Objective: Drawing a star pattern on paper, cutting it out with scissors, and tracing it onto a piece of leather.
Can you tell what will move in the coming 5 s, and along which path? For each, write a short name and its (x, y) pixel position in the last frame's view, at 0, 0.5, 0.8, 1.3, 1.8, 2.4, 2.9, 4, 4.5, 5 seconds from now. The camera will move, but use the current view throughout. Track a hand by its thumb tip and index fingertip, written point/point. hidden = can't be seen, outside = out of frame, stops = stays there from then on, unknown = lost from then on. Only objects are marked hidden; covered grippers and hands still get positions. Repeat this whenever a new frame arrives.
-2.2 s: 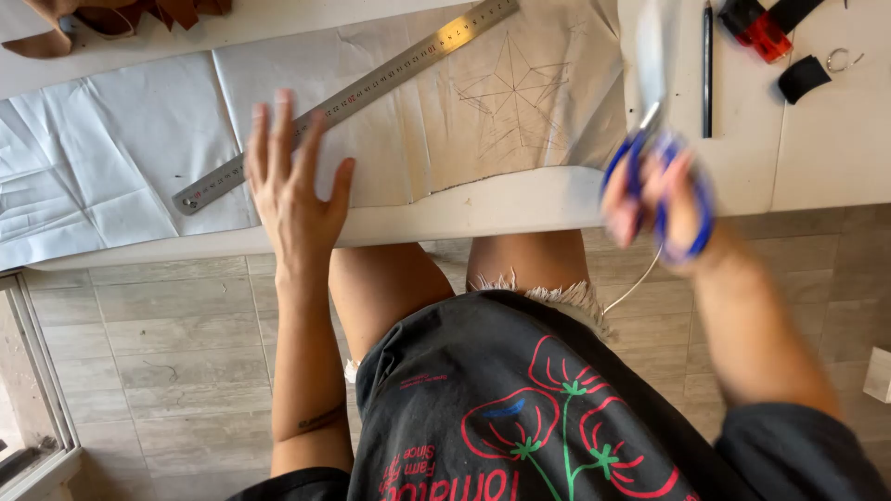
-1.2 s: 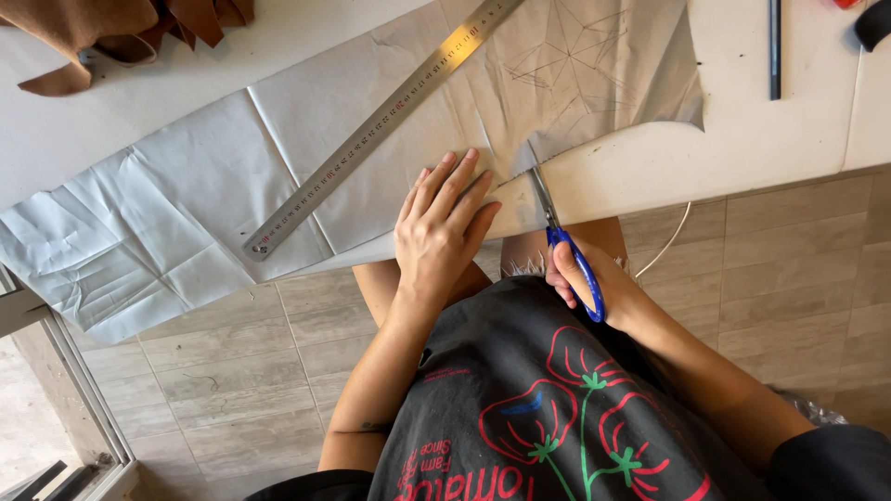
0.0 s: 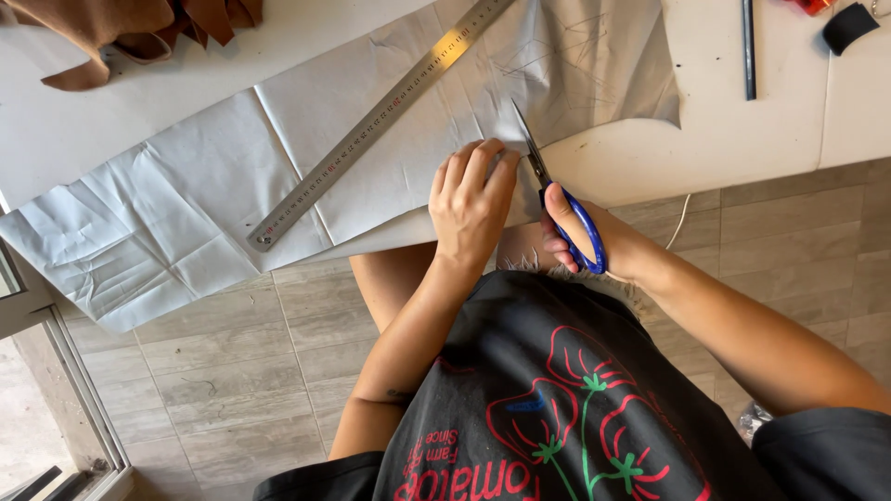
blue-handled scissors: (548, 192) (551, 191) (545, 166) (544, 154) (546, 149) (536, 120) (529, 93) (732, 23) (743, 11) (743, 11)
steel ruler: (393, 104) (393, 104) (393, 104) (393, 104) (406, 103) (361, 98) (364, 94) stops
long silver sheet: (299, 170) (303, 168) (304, 168) (310, 170) (313, 169) (296, 176) (289, 179) (279, 180) stops
silver and black piece with star drawing: (564, 56) (564, 56) (564, 56) (564, 56) (564, 56) (564, 56) (564, 56) (590, 61) outside (674, 30)
left hand: (509, 154)/(511, 156) (521, 157)/(523, 157) (522, 161)/(524, 161) (528, 171)/(531, 172) (494, 169)/(446, 88) (507, 178)/(429, 65) (504, 179)/(427, 65) (547, 32)/outside outside outside
right hand: (551, 187)/(546, 235) (548, 190)/(554, 237) (546, 166)/(548, 217) (544, 149)/(551, 203) (555, 136)/(552, 196) (540, 97)/(546, 161) (532, 73)/(539, 138) (715, 70)/(761, 29) (629, 111)/outside (630, 90)/(625, 27)

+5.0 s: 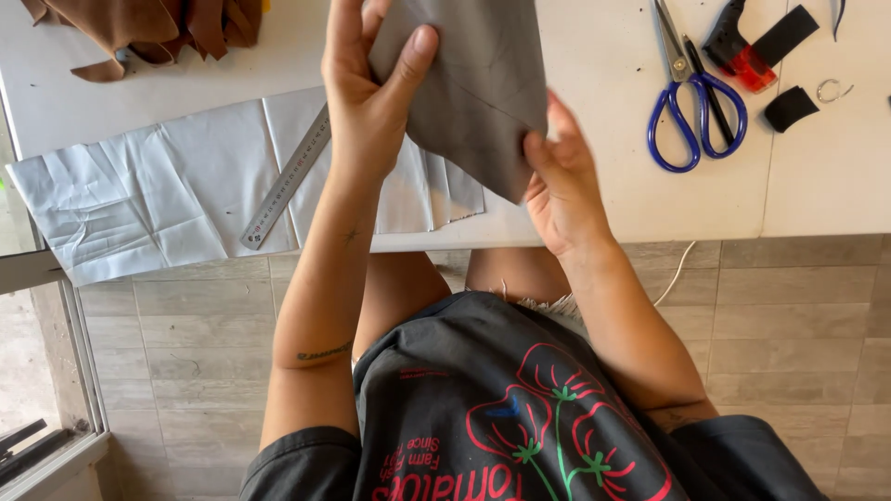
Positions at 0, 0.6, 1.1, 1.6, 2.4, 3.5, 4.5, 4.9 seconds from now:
silver and black piece with star drawing: (473, 86) (492, 152) (495, 154) (506, 130) (514, 108) (524, 130) (512, 122) (509, 121)
left hand: (431, 30)/outside (446, 138)/(437, 124) (451, 123)/(445, 89) (462, 116)/(460, 118) (506, 121)/(512, 113) (499, 103)/(507, 87) (516, 136)/(512, 104) (509, 134)/(516, 104)
right hand: (539, 134)/(562, 79) (563, 153)/(580, 134) (558, 140)/(574, 118) (551, 145)/(562, 127) (551, 118)/(569, 121) (562, 123)/(547, 114) (563, 132)/(549, 112) (543, 127)/(526, 105)

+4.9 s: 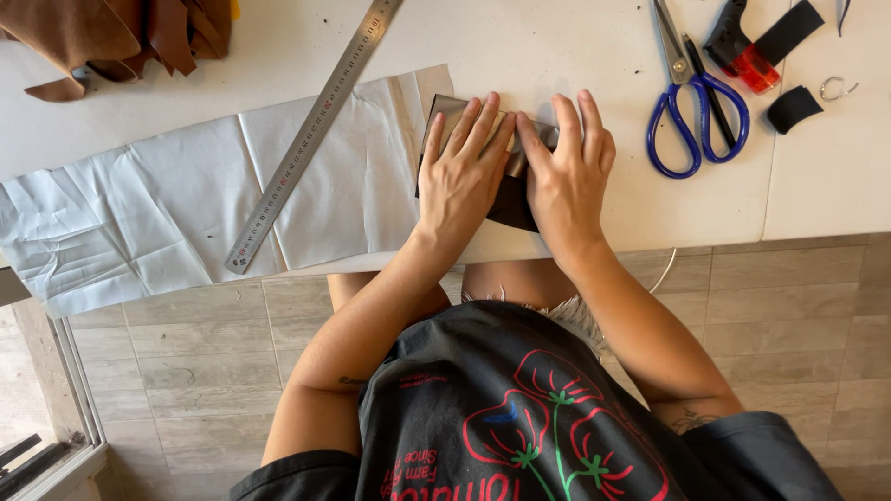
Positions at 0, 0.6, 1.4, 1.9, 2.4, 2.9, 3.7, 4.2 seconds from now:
blue-handled scissors: (686, 82) (686, 82) (686, 82) (686, 82) (679, 80) (586, 285) (567, 278) (563, 252)
silver and black piece with star drawing: (512, 161) (512, 161) (516, 170) (514, 166) (458, 119) (460, 118) (480, 129) (491, 130)
left hand: (505, 148)/(512, 117) (501, 129)/(448, 77) (491, 103)/(507, 111) (491, 106)/(511, 108) (427, 139)/(415, 122) (457, 157)/(447, 134) (489, 181)/(455, 150) (503, 183)/(461, 154)
right hand: (540, 141)/(523, 119) (562, 164)/(569, 130) (559, 167)/(568, 136) (560, 161)/(578, 121) (679, 131)/(710, 105) (597, 304)/(588, 316) (556, 292)/(572, 296) (545, 269)/(574, 271)

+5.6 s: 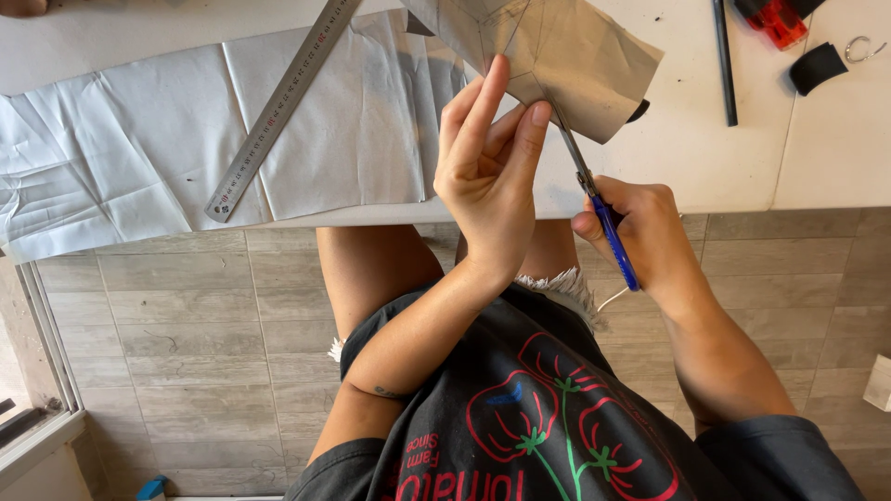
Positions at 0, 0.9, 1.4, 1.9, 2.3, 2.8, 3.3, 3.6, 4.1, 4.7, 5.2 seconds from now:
blue-handled scissors: (594, 198) (595, 196) (593, 206) (592, 208) (593, 208) (594, 206) (593, 226) (602, 189) (602, 161) (612, 163) (554, 251)
silver and black piece with star drawing: (543, 50) (565, 58) (543, 61) (545, 65) (547, 65) (551, 66) (519, 66) (504, 114) (517, 112) (503, 106) (519, 111)
left hand: (540, 117)/(497, 74) (543, 120)/(520, 78) (534, 115)/(511, 87) (538, 117)/(512, 88) (539, 117)/(513, 88) (540, 119)/(515, 88) (502, 117)/(480, 86) (492, 153)/(470, 130) (508, 160)/(445, 138) (490, 137)/(392, 119) (505, 153)/(378, 111)
right hand: (577, 220)/(606, 226) (602, 224)/(590, 230) (597, 238)/(589, 235) (591, 241)/(591, 241) (592, 241)/(593, 245) (591, 241)/(601, 250) (602, 265)/(601, 265) (532, 208)/(569, 215) (533, 152)/(571, 173) (561, 181)/(581, 194) (577, 288)/(540, 290)

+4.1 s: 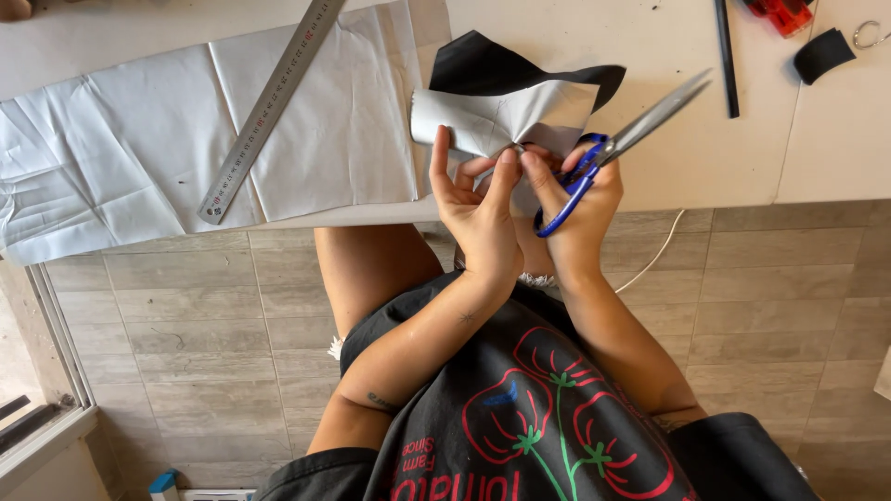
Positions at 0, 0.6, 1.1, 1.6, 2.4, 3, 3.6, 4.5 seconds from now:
blue-handled scissors: (600, 157) (610, 159) (549, 251) (538, 236) (524, 242) (528, 229) (529, 224) (536, 210)
silver and black piece with star drawing: (512, 109) (497, 103) (512, 109) (516, 115) (516, 113) (528, 126) (528, 127) (499, 124)
left hand: (504, 158)/(440, 136) (484, 135)/(385, 118) (497, 153)/(368, 112) (511, 158)/(382, 115) (483, 151)/(421, 104) (501, 169)/(400, 127) (505, 168)/(401, 127) (515, 156)/(427, 114)
right hand: (530, 149)/(568, 170) (558, 179)/(579, 192) (572, 290)/(538, 290) (547, 268)/(517, 264) (538, 279)/(511, 264) (528, 266)/(512, 258) (527, 262)/(513, 261) (538, 244)/(520, 249)

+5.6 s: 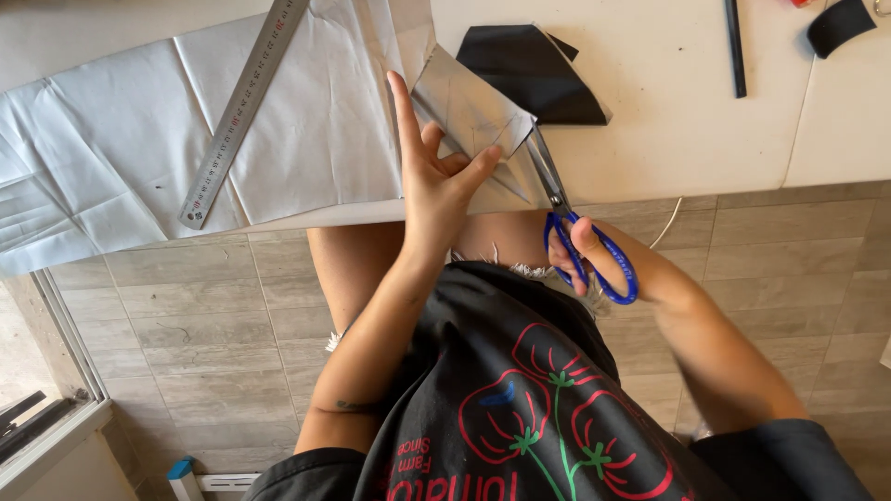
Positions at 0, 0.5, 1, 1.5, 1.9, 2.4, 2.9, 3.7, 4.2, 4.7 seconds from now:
blue-handled scissors: (562, 209) (576, 203) (610, 210) (615, 215) (615, 215) (619, 213) (617, 216) (622, 224) stops
silver and black piece with star drawing: (476, 111) (481, 118) (497, 108) (504, 104) (503, 105) (503, 105) (507, 108) (514, 110) (517, 112) (520, 116)
left hand: (495, 148)/(384, 78) (486, 164)/(393, 53) (481, 168)/(438, 11) (480, 171)/(448, 2) (481, 170)/(448, 1) (482, 171)/outside (484, 175)/(455, 0) (485, 180)/(464, 10) (486, 182)/(468, 12) (489, 185)/(472, 14)
right hand: (589, 227)/(568, 263) (590, 227)/(605, 243) (607, 251)/(636, 239) (613, 266)/(644, 243) (612, 263)/(649, 239) (614, 259)/(650, 241) (615, 270)/(653, 242) (612, 269)/(659, 249) (608, 272)/(668, 254) (608, 280)/(657, 256)

